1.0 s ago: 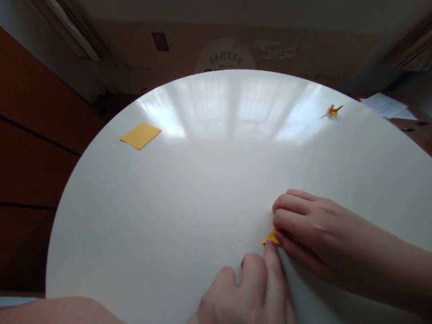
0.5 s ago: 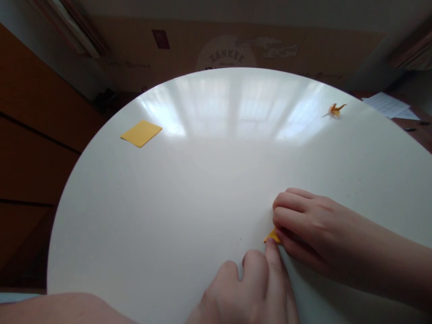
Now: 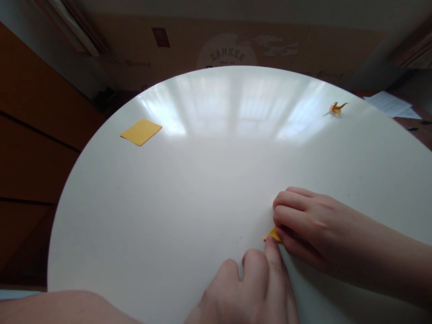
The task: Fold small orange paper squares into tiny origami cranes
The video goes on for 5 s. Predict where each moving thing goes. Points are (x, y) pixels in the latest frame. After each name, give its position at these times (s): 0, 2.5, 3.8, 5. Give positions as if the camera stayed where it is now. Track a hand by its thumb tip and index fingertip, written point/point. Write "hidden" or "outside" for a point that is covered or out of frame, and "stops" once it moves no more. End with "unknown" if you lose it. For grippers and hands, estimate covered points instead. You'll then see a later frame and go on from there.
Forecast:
folded orange paper triangle: (274, 234) (272, 234) (273, 230) (279, 223)
right hand: (279, 230)/(291, 242) (279, 229)/(287, 245) (285, 224)/(291, 238) (286, 232)/(278, 242)

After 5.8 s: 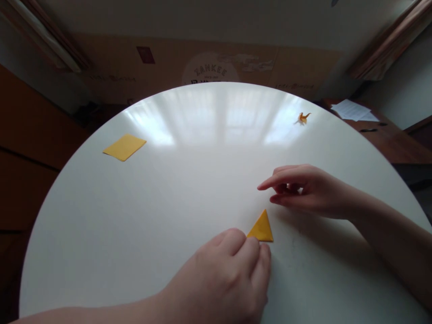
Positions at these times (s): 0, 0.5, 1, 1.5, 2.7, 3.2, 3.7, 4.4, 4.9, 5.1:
folded orange paper triangle: (262, 229) (267, 225) (270, 232) (272, 228) (262, 201) (257, 201) (258, 204) (261, 205) (260, 211) (262, 207)
left hand: (266, 286)/(265, 260) (259, 260)/(268, 253) (259, 238)/(259, 245) (260, 236)/(254, 241) (266, 191)/(259, 205) (261, 190)/(253, 206) (262, 190)/(261, 208) (267, 190)/(266, 209) (263, 193)/(263, 211) (258, 192)/(259, 209)
right hand: (275, 199)/(260, 193) (269, 180)/(260, 179) (276, 170)/(264, 169) (262, 166)/(259, 168) (272, 196)/(261, 193) (269, 202)/(260, 200) (278, 209)/(263, 211) (281, 211)/(263, 210) (278, 217)/(262, 215) (271, 207)/(268, 213)

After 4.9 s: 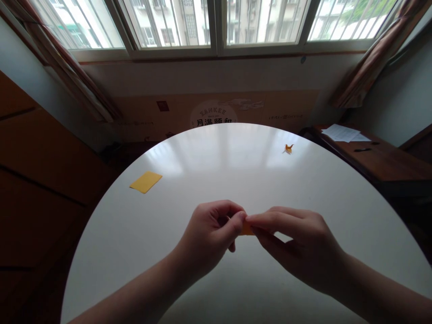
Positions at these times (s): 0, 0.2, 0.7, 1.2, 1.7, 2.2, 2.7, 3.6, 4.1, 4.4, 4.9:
folded orange paper triangle: (247, 228) (249, 224) (252, 228) (249, 220) (253, 225) (252, 229) (254, 230) (243, 215) (253, 224) (249, 230) (244, 225)
left hand: (248, 215)/(250, 228) (245, 214)/(248, 226) (247, 220)/(248, 229) (248, 211)/(248, 222) (248, 214)/(248, 221) (249, 219)/(250, 224) (250, 220)/(251, 225) (240, 202)/(239, 210) (251, 210)/(246, 217) (252, 213)/(251, 214) (239, 210)/(238, 211)
right hand: (259, 231)/(247, 230) (253, 224)/(253, 229) (249, 225)/(254, 230) (254, 221)/(254, 229) (253, 218)/(249, 222) (251, 222)/(249, 224) (248, 221)/(252, 227) (253, 230)/(257, 238) (252, 220)/(243, 208) (249, 225)/(246, 217) (246, 226)/(252, 227)

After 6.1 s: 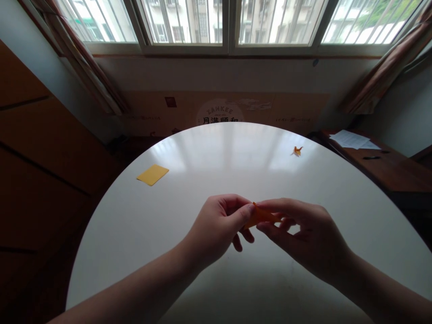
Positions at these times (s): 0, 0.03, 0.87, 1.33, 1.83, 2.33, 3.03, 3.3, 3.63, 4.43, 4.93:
folded orange paper triangle: (259, 216) (259, 216) (259, 227) (261, 215) (260, 217) (261, 220) (262, 221) (261, 220) (262, 219) (259, 214) (260, 216)
left hand: (260, 209)/(261, 217) (260, 209)/(261, 217) (261, 213)/(258, 216) (258, 219)/(260, 220) (258, 215)/(259, 222) (259, 219)/(258, 224) (257, 219)/(259, 225) (257, 217)/(259, 226) (255, 220)/(259, 223) (262, 215)/(259, 223) (263, 216)/(263, 223)
right hand: (262, 226)/(256, 212) (262, 227)/(257, 212) (262, 222)/(261, 219) (263, 215)/(262, 214) (262, 215)/(259, 216) (263, 217)/(256, 214) (260, 215)/(258, 216) (262, 211)/(255, 210) (261, 210)/(255, 210) (262, 211)/(255, 210) (260, 212)/(257, 219)

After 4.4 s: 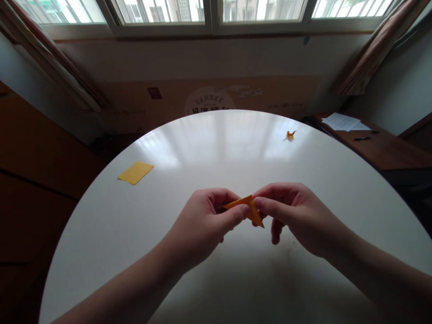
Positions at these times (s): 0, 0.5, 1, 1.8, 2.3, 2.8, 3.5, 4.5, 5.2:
folded orange paper triangle: (250, 208) (251, 210) (252, 214) (253, 219) (238, 200) (247, 204) (255, 213) (251, 208) (256, 233)
left hand: (252, 208)/(250, 218) (254, 210)/(254, 217) (250, 203)/(253, 213) (251, 207)/(254, 216) (236, 187)/(234, 195) (248, 194)/(240, 207) (262, 216)/(257, 209) (262, 214)/(258, 213) (241, 234)/(245, 239)
right hand: (252, 205)/(244, 204) (250, 206)/(248, 213) (251, 209)/(250, 217) (247, 214)/(254, 223) (254, 212)/(258, 217) (259, 211)/(251, 196) (259, 209)/(259, 208) (254, 207)/(254, 207) (257, 230)/(259, 236)

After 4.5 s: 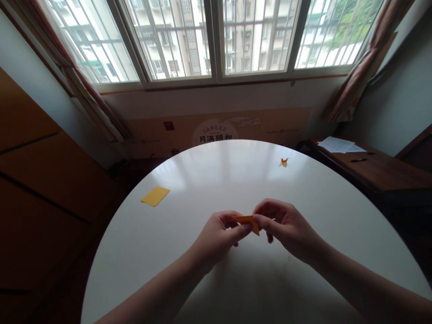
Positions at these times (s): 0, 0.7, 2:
folded orange paper triangle: (250, 222) (254, 241) (253, 215)
left hand: (257, 226)/(255, 227) (243, 243)/(246, 245) (246, 216)/(232, 233)
right hand: (251, 221)/(252, 222) (254, 239)/(256, 243) (254, 212)/(255, 218)

